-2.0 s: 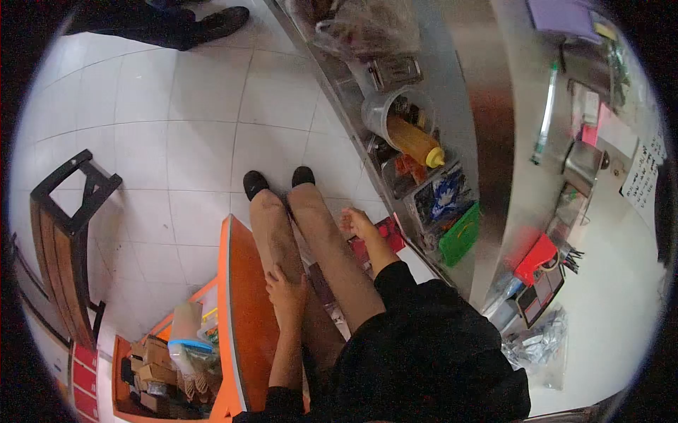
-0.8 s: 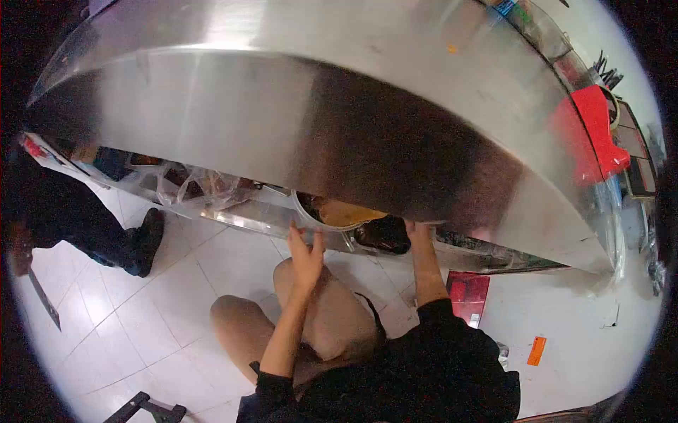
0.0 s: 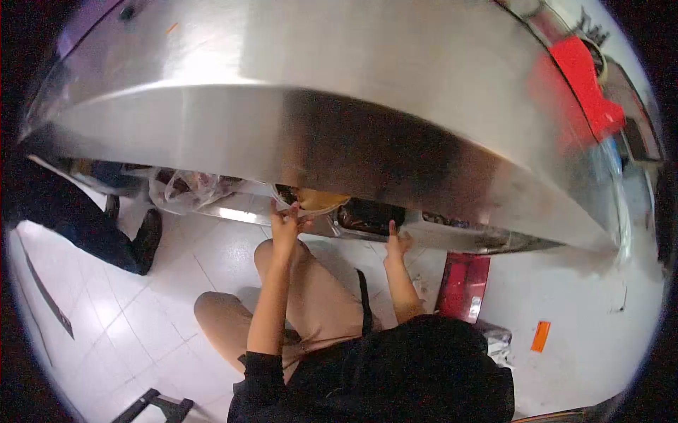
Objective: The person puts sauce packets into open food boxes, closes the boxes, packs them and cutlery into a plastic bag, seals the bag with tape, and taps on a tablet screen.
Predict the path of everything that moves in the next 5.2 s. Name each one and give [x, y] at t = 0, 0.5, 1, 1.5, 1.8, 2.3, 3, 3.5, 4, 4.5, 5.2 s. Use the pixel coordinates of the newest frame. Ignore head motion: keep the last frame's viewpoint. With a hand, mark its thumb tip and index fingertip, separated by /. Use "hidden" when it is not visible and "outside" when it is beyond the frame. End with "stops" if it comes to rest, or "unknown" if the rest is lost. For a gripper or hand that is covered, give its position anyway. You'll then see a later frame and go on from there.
rectangular steel tray: [368, 219] [392, 216] [370, 212] [369, 208] [375, 214] [413, 274] [266, 362] [340, 115] outside stops
clear plastic tub with yellow squeeze bottle: [309, 201] [309, 189] [309, 192] [309, 186] [311, 183] [308, 195] hidden hidden hidden hidden hidden
left hand: [295, 203]/[274, 199] [291, 203]/[274, 198] [289, 204]/[275, 200] [289, 204]/[274, 202] [290, 202]/[275, 201] [290, 203]/[276, 200] [99, 357]/[145, 354] unknown
right hand: [393, 218]/[403, 220] [412, 214]/[416, 213] [383, 232]/[379, 234] [390, 236]/[391, 234] [395, 258]/[396, 259] [457, 313]/[455, 313] [387, 337]/[373, 316] [583, 252]/[563, 206] unknown

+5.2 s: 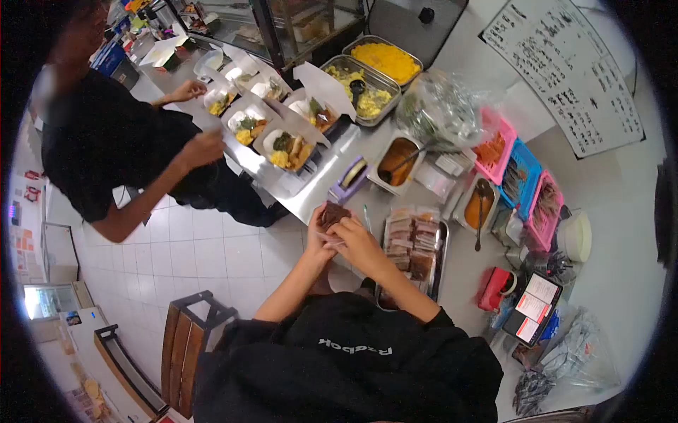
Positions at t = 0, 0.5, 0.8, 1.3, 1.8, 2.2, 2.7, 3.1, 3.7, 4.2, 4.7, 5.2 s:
small stack of brown sauce packets: [333, 219] [264, 178] [252, 170] [247, 151] [241, 167] [232, 156] [243, 176] [334, 214] [418, 283] stops
brown sauce packet: hidden hidden [258, 163] [247, 123] [247, 123] [247, 123] [247, 123] [247, 123] hidden hidden hidden hidden
brown sauce packet: hidden hidden hidden [242, 89] [222, 60] hidden hidden hidden hidden hidden hidden hidden
brown sauce packet: hidden hidden hidden hidden hidden [222, 144] [191, 92] hidden hidden hidden hidden hidden
left hand: [322, 203]/[341, 207] [250, 162]/[263, 162] [236, 152]/[249, 145] [230, 141]/[243, 138] [217, 157]/[237, 152] [209, 143]/[226, 137] [220, 161]/[237, 158] [330, 195]/[344, 207] [377, 272]/[377, 274] [383, 283]/[382, 281] stops
right hand: [335, 239]/[332, 232] [262, 175]/[266, 162] [245, 139]/[246, 136] [241, 82]/[244, 82] [222, 41]/[232, 42] [224, 144]/[228, 140] [218, 154]/[223, 131] [332, 226]/[336, 217] [443, 280]/[450, 275] [430, 297]/[432, 295] [435, 299]/[437, 299] [533, 195]/[530, 196]

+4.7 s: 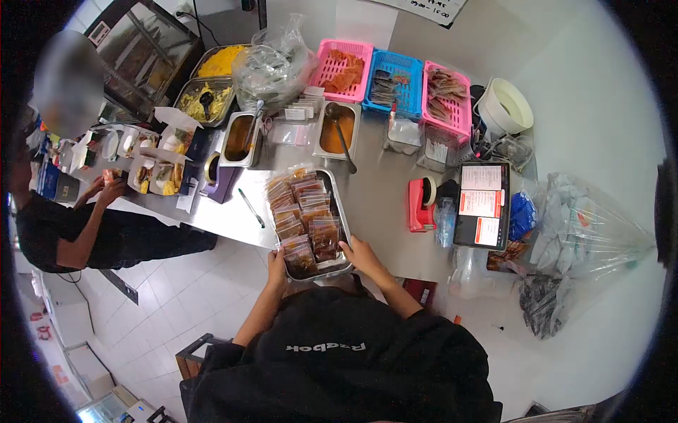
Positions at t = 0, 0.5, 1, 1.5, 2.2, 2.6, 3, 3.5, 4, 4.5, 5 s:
bunch of brown sauce packets: hidden hidden hidden hidden [311, 213] [312, 216] [319, 226] [397, 99] [387, 90] stops
left hand: [282, 246]/[284, 250] [281, 245]/[283, 248] [280, 243]/[282, 247] [281, 240]/[281, 246] [268, 266]/[266, 263] [190, 213]/[179, 199] [266, 232]/[259, 220] [302, 214]/[297, 207] [293, 242]/[283, 231] [293, 250]/[280, 240] [290, 252]/[279, 244]
right hand: [341, 243]/[349, 243] [404, 87]/[402, 90] [398, 74]/[404, 78] [360, 163]/[348, 151] [315, 214]/[305, 198] [312, 215]/[306, 202] [317, 224]/[312, 219] [419, 90]/[415, 83] [392, 91]/[391, 82] [301, 182]/[290, 167] [297, 184]/[296, 174]

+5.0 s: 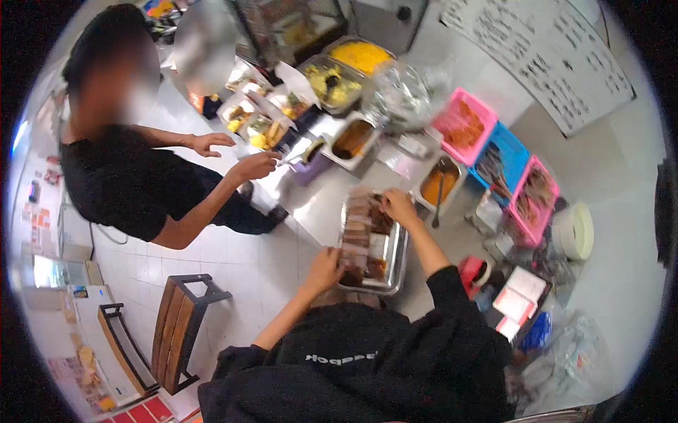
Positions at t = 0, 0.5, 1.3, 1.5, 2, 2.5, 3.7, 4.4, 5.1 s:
bunch of brown sauce packets: [382, 216] [380, 223] [522, 167] [530, 151] [499, 159] hidden hidden hidden hidden
bunch of brown sauce packets: hidden hidden hidden hidden [351, 269] [351, 269] [350, 266] [352, 268] [528, 151]
left hand: [347, 264]/[341, 252] [344, 260]/[337, 249] [375, 229]/[375, 222] [383, 230]/[382, 223] [353, 255]/[353, 243] [341, 258]/[338, 242] [336, 258]/[333, 248] [348, 255]/[347, 248] [351, 238]/[347, 230]
right hand: [382, 208]/[386, 200] [380, 212]/[386, 204] [525, 167]/[528, 166] [525, 160]/[525, 159] [441, 228]/[437, 219] [379, 269]/[381, 261] [359, 256]/[354, 249] [359, 262]/[353, 254] [541, 161]/[542, 152]

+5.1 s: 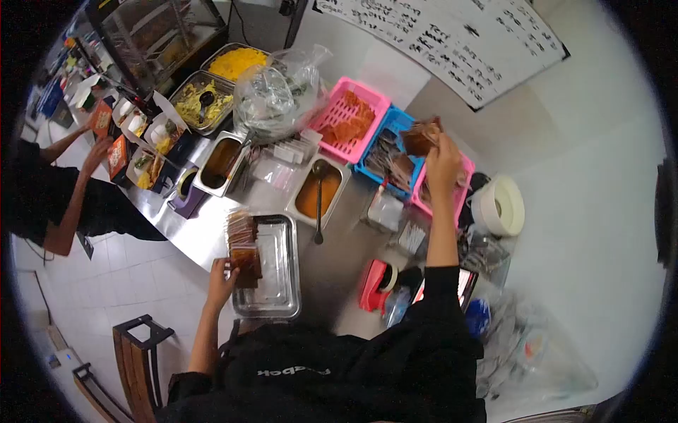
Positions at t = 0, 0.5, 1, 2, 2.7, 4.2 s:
bunch of brown sauce packets: [421, 137] [405, 158] [389, 161] hidden hidden hidden
bunch of brown sauce packets: [246, 264] [246, 264] [241, 266] [291, 273] [409, 137] [371, 159]
bunch of brown sauce packets: [242, 227] [242, 227] [242, 227] [242, 227] [242, 227] [233, 248]
left hand: [236, 270]/[231, 262] [236, 291]/[230, 282] [235, 288]/[224, 271] [230, 267]/[225, 256] [229, 282]/[220, 272] [223, 294]/[214, 281]
right hand: [436, 147]/[437, 136] [415, 152]/[415, 141] [241, 256]/[234, 230] [305, 263]/[301, 257] [417, 137]/[421, 127] [234, 239]/[228, 229]

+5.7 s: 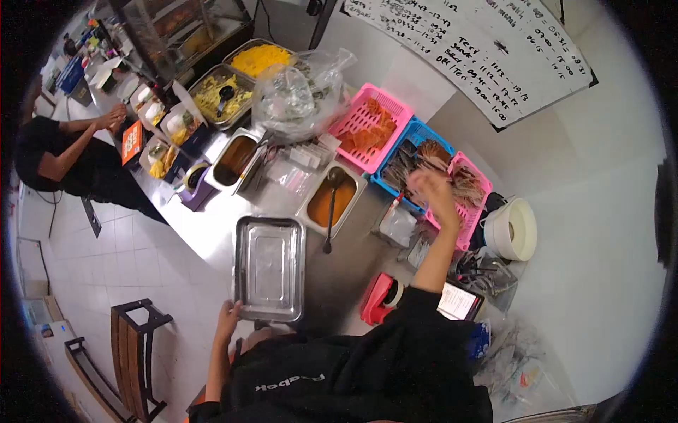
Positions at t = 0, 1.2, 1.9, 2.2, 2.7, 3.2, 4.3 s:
rectangular steel tray: [269, 269] [295, 308] hidden hidden hidden hidden hidden
left hand: [239, 304]/[235, 301] [252, 380]/[248, 383] [263, 363]/[262, 363] [245, 392]/[241, 393] [206, 369]/[212, 368] [167, 285]/[171, 285] [154, 179]/[160, 179]
right hand: [417, 185]/[413, 175] [291, 324]/[292, 326] [300, 315]/[302, 316] [253, 321]/[258, 325] [176, 253]/[178, 245] [169, 214]/[172, 194] [155, 169]/[158, 157]

